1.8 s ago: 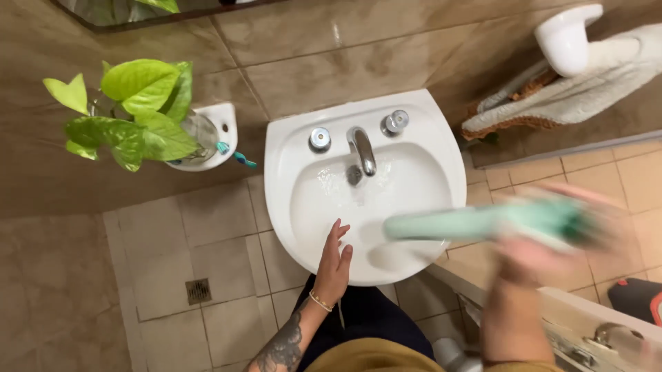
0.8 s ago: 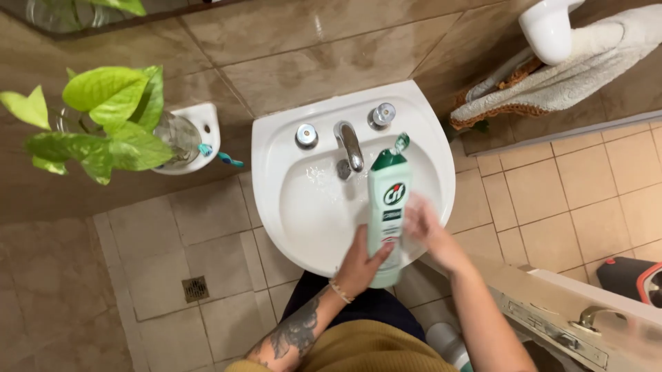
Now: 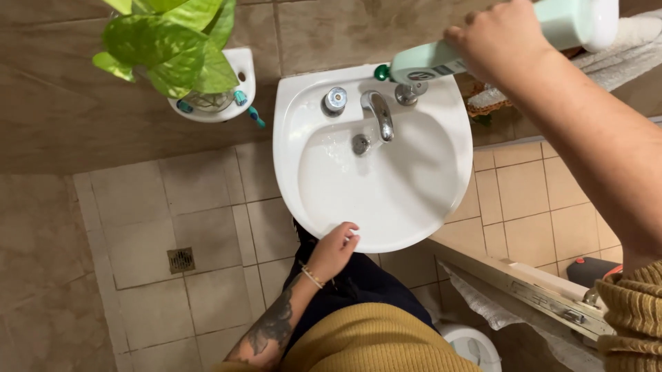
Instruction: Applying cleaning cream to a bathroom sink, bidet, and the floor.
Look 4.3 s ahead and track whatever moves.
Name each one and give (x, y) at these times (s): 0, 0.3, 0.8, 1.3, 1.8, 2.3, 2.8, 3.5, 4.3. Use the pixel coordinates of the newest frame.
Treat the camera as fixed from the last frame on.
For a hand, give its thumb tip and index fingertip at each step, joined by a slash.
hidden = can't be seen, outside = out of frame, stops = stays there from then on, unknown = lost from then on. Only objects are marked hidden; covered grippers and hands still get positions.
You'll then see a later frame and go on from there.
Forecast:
mint green Cif cleaning cream bottle: (491, 43) (462, 49) (569, 77) (452, 66) (441, 185) (533, 173) (475, 239) (501, 210) (445, 188)
chrome tap knob: (410, 92) (410, 92) (410, 92) (410, 92) (410, 92) (406, 82) (403, 78) (410, 83) (410, 83)
left hand: (359, 238)/(357, 231) (345, 236)/(343, 230) (359, 234)/(357, 229) (370, 234)/(368, 230) (325, 207)/(325, 205) (423, 97)/(421, 82) (400, 85)/(402, 83) (404, 86)/(450, 39) (307, 216)/(310, 198)
right hand: (468, 47)/(452, 34) (446, 47)/(423, 37) (548, 74)/(530, 69) (447, 70)/(431, 58) (431, 185)/(421, 177) (524, 168)/(525, 159) (464, 232)/(464, 227) (493, 205)/(489, 198) (430, 185)/(425, 169)

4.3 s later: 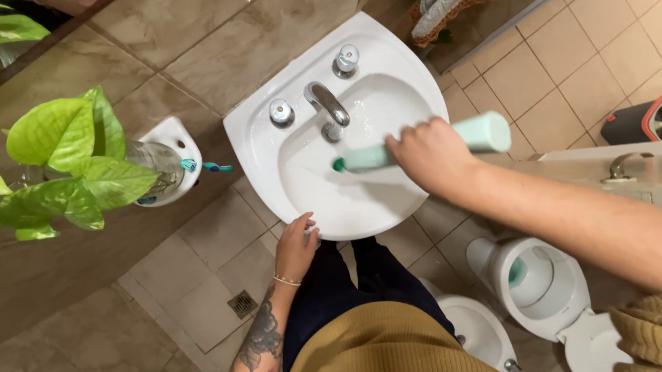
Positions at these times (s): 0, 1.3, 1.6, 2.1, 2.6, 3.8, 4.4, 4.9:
mint green Cif cleaning cream bottle: (424, 147) (436, 239) (468, 304) outside (600, 366) (571, 361) outside outside
left hand: (317, 230)/(311, 212) (350, 254)/(350, 246) (408, 273)/(409, 266) (461, 326)/(463, 319) (435, 299)/(435, 292) (465, 304)/(465, 298) (470, 309)/(472, 302) (451, 352)/(453, 346)
right hand: (408, 151)/(397, 138) (434, 253)/(440, 225) (460, 317)/(473, 298) outside (598, 360)/(599, 363) (569, 355)/(573, 356) outside outside

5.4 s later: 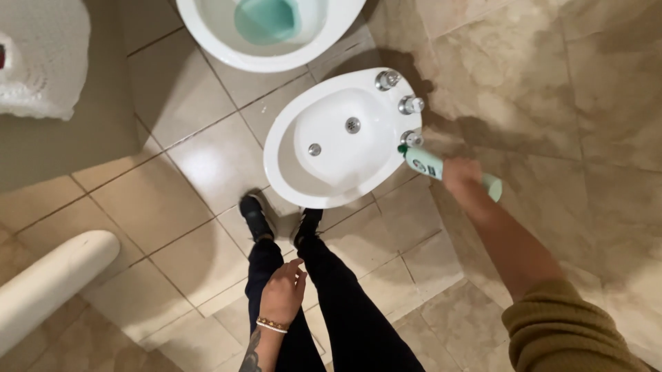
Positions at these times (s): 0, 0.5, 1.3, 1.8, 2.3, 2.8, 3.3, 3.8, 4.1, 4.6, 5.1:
mint green Cif cleaning cream bottle: (451, 173) (407, 119) (365, 203) (380, 208) (446, 181) (458, 158) (358, 194) (368, 230) (278, 276) outside outside
left hand: (303, 275)/(301, 261) (271, 296)/(268, 284) (241, 313)/(238, 300) (277, 311)/(275, 299) (295, 308)/(294, 297) (303, 302)/(300, 291) (302, 313)/(297, 300) (295, 334)/(287, 318) (264, 359)/(247, 341) outside outside
right hand: (447, 171)/(449, 169) (400, 130)/(408, 112) (362, 199)/(360, 192) (381, 208)/(378, 192) (442, 181)/(446, 172) (456, 161)/(459, 153) (364, 207)/(366, 187) (363, 237)/(366, 223) (283, 293)/(277, 261) outside outside

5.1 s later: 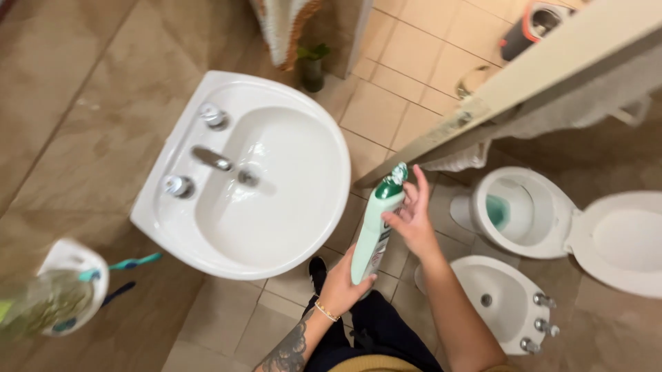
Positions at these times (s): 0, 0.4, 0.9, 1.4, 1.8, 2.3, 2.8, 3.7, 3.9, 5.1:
mint green Cif cleaning cream bottle: (376, 229) (325, 234) (297, 231) (289, 228) (285, 223) (284, 220) (282, 217) (282, 217) (280, 217) (295, 210)
left hand: (373, 277)/(360, 241) (336, 239)/(317, 220) (299, 221)/(291, 219) (291, 220)/(284, 215) (289, 215)/(280, 209) (288, 213)/(274, 205) (286, 210)/(272, 202) (286, 210)/(273, 203) (286, 209)/(272, 202) (298, 208)/(285, 203)
right hand: (384, 215)/(417, 167) (313, 205)/(316, 167) (220, 124)/(216, 93) (217, 126)/(216, 103) (222, 125)/(217, 104) (225, 123)/(214, 103) (226, 123)/(213, 103) (228, 129)/(205, 86) (252, 133)/(238, 97) (288, 189)/(282, 185)

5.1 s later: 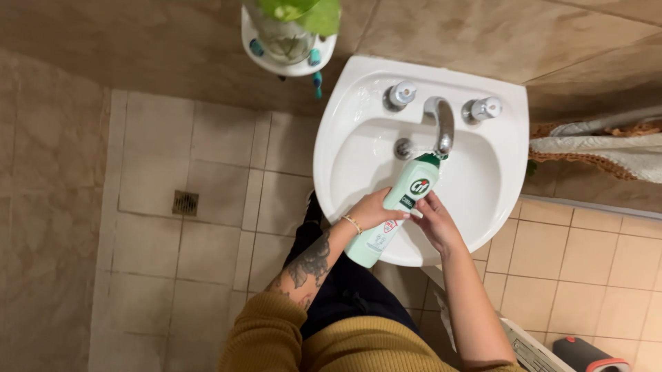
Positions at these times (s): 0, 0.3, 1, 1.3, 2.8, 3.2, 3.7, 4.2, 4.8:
mint green Cif cleaning cream bottle: (396, 211) (397, 212) (400, 208) (401, 207) (402, 209) (403, 207) (402, 208) (400, 212) (444, 214)
left hand: (406, 218)/(400, 198) (406, 217)/(402, 200) (407, 213)/(402, 197) (408, 214)/(402, 197) (408, 214)/(401, 200) (408, 213)/(402, 198) (408, 215)/(400, 198) (408, 222)/(400, 202) (428, 246)/(419, 217)
right hand: (419, 199)/(414, 186) (416, 197)/(413, 189) (417, 192)/(417, 185) (417, 193)/(417, 185) (418, 194)/(419, 188) (418, 193)/(418, 186) (418, 194)/(418, 187) (419, 198)/(418, 187) (436, 198)/(478, 174)

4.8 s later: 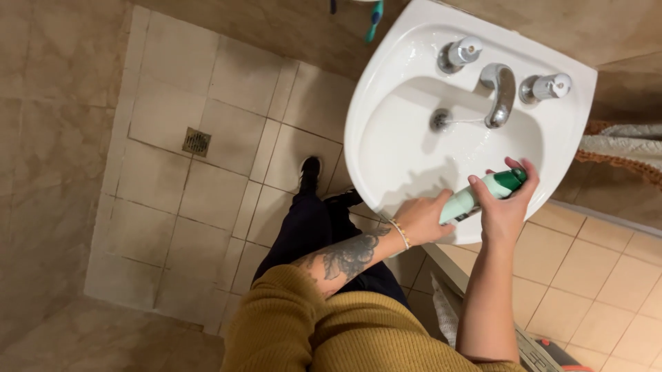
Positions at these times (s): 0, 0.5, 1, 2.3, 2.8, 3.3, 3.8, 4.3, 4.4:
mint green Cif cleaning cream bottle: (478, 197) (410, 188) hidden outside (88, 274) (43, 308) outside (13, 120) (32, 57)
left hand: (452, 228)/(448, 196) (398, 221)/(393, 183) (112, 237)/(153, 199) (7, 299)/outside (87, 287)/(103, 280) (248, 326)/(264, 329) (240, 326)/(255, 327) (230, 316)/(237, 320) (227, 304)/(232, 309)
right hand: (474, 179)/(527, 161) (395, 176)/(432, 153) unknown

